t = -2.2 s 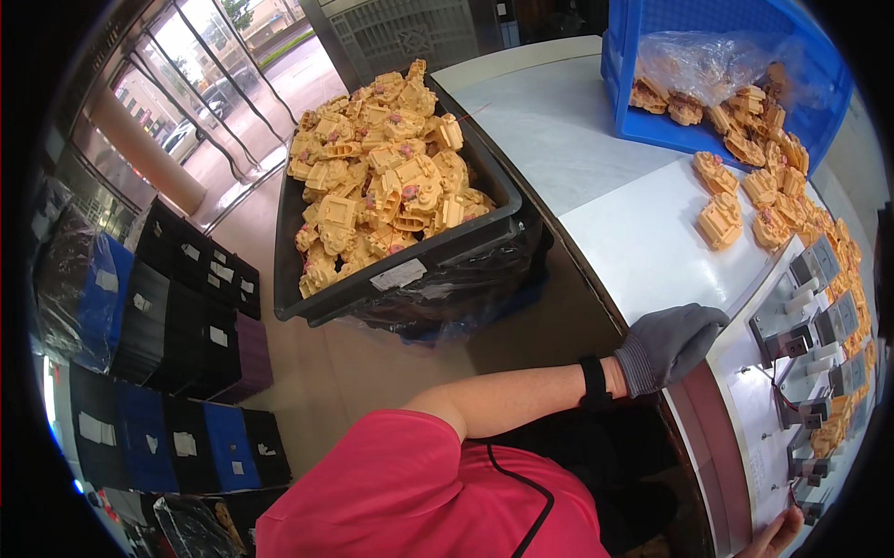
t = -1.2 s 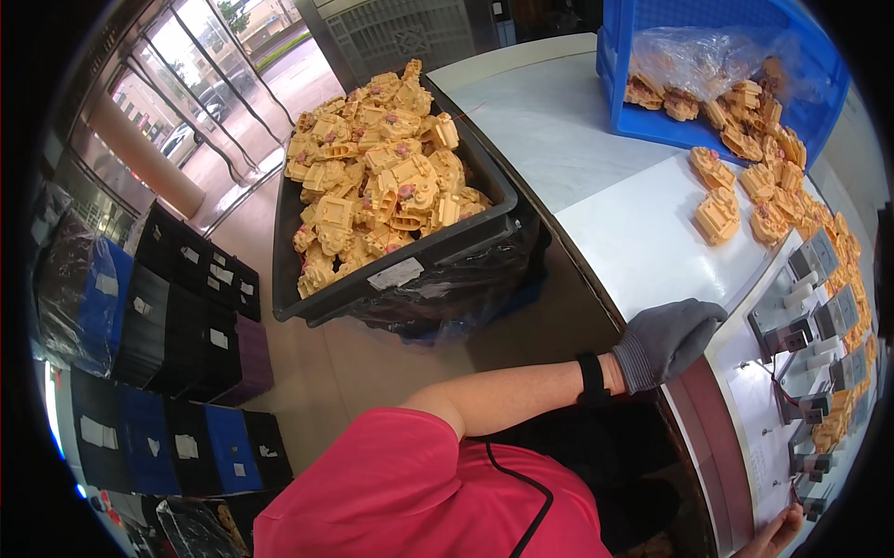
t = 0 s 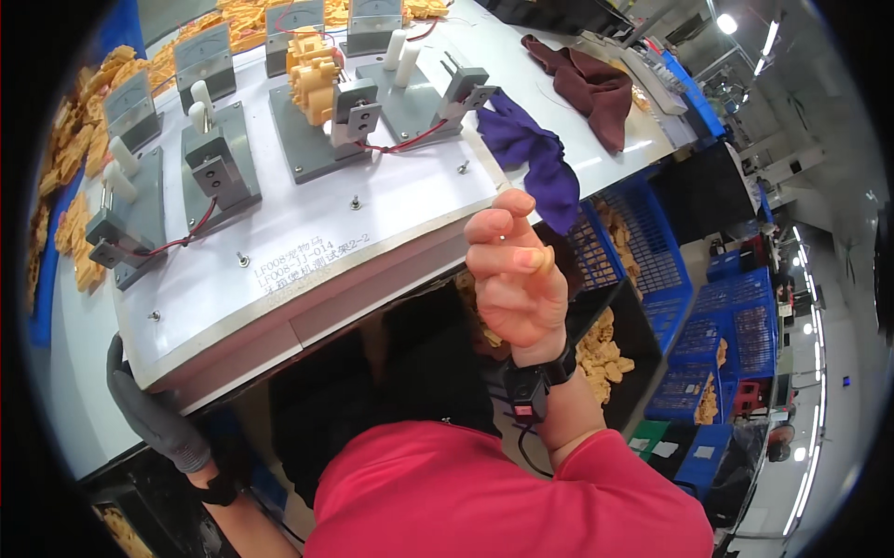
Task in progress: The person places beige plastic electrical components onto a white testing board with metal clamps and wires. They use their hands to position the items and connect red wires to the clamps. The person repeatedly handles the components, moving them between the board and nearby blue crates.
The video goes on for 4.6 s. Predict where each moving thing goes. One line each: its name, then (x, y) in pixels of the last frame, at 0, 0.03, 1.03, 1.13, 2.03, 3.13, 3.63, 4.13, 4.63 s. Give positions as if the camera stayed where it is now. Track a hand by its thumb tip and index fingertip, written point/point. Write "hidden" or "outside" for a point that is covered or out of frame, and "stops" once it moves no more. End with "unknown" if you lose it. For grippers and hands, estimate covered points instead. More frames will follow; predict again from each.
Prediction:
right hand: (548, 262)/(531, 193) (551, 260)/(532, 193) (578, 252)/(580, 206) (579, 251)/(585, 207) (588, 231)/(598, 206) (581, 210)/(585, 192) (584, 210)/(582, 185) (574, 208)/(588, 179) (569, 207)/(588, 174)

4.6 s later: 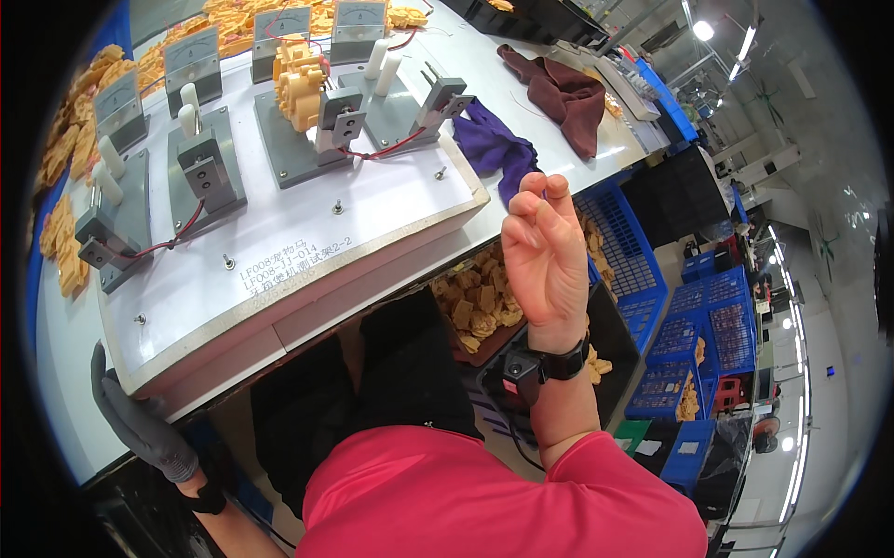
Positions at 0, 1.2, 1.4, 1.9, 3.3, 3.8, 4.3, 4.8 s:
left hand: (106, 385)/(95, 346) (106, 386)/(94, 347) (105, 387)/(93, 347) (105, 386)/(92, 346) (103, 389)/(94, 352) (105, 408)/(97, 371) (109, 411)/(106, 375) (142, 396)/(127, 356)
right hand: (543, 211)/(560, 179) (539, 211)/(566, 190) (546, 212)/(570, 191) (568, 223)/(580, 192) (524, 204)/(557, 174) (475, 168)/(479, 154) (412, 223)/(402, 189) (426, 206)/(419, 199)

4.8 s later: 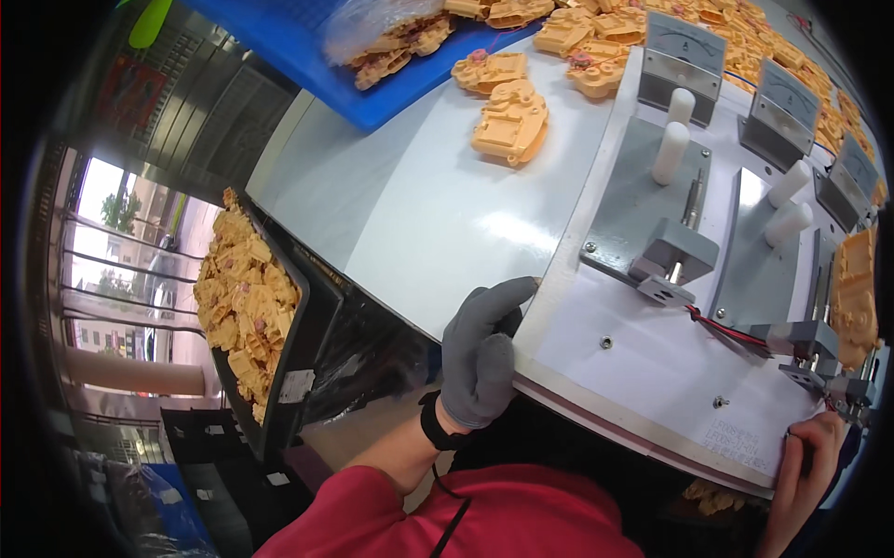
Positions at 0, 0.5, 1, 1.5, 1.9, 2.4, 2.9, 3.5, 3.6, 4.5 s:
left hand: (504, 337)/(520, 282) (512, 334)/(528, 278) (539, 316)/(546, 275) (562, 299)/(559, 264) (554, 294)/(555, 262) (540, 308)/(550, 273) (608, 311)/(584, 213) (687, 461)/(732, 363) (688, 462)/(734, 366) (639, 383)/(651, 282)
right hand: (798, 446)/(802, 438) (796, 445)/(803, 431) (799, 419)/(808, 409) (810, 405)/(817, 392) (804, 406)/(810, 394) (792, 424)/(809, 407) (765, 375)/(783, 366) (770, 297)/(776, 291) (772, 293)/(776, 283) (767, 340)/(773, 336)

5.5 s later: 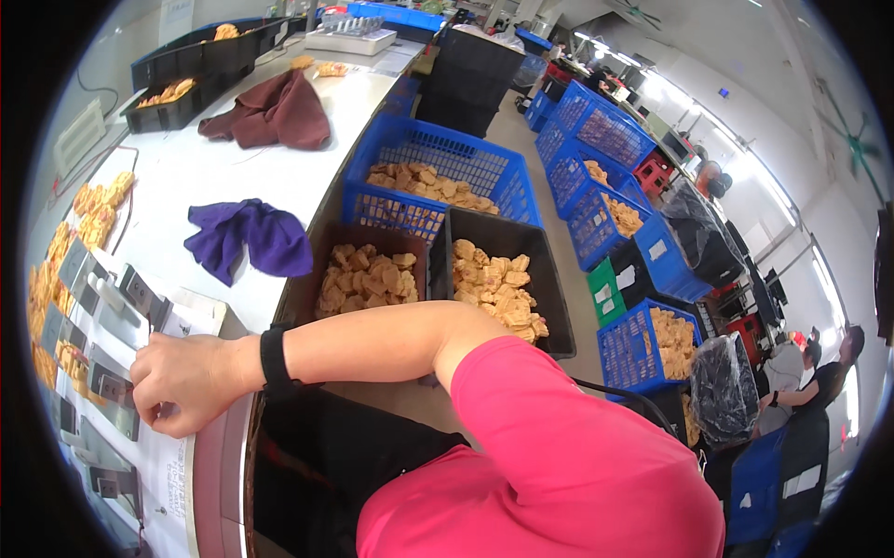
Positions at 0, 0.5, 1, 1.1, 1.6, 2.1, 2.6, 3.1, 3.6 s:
right hand: (166, 424)/(169, 422) (168, 438)/(174, 432) (174, 433)/(176, 422) (180, 437)/(180, 427) (192, 433)/(176, 423) (189, 427)/(175, 423) (179, 425)/(172, 416) (173, 422)/(166, 408) (141, 393)/(126, 365)

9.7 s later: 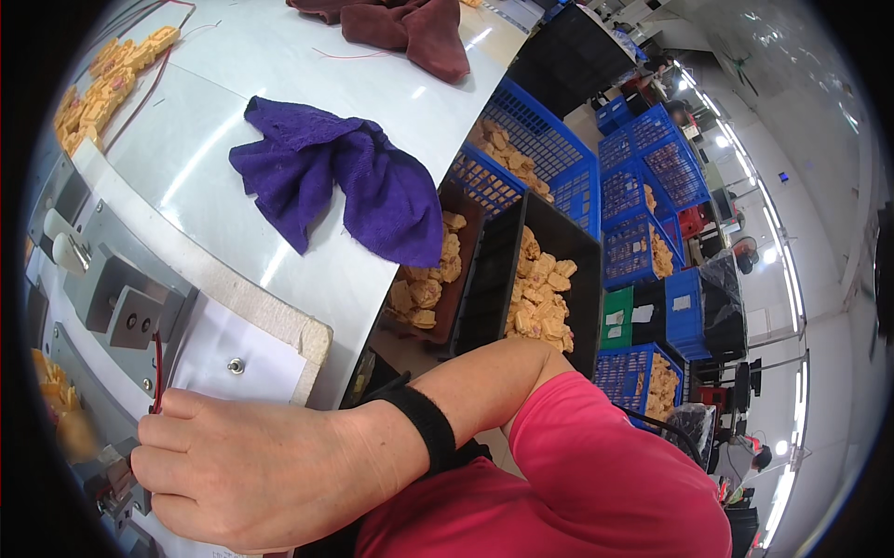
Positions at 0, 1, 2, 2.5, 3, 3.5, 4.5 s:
beige plastic gearbox with red wire: hidden hidden hidden (69, 417) outside (443, 263) hidden

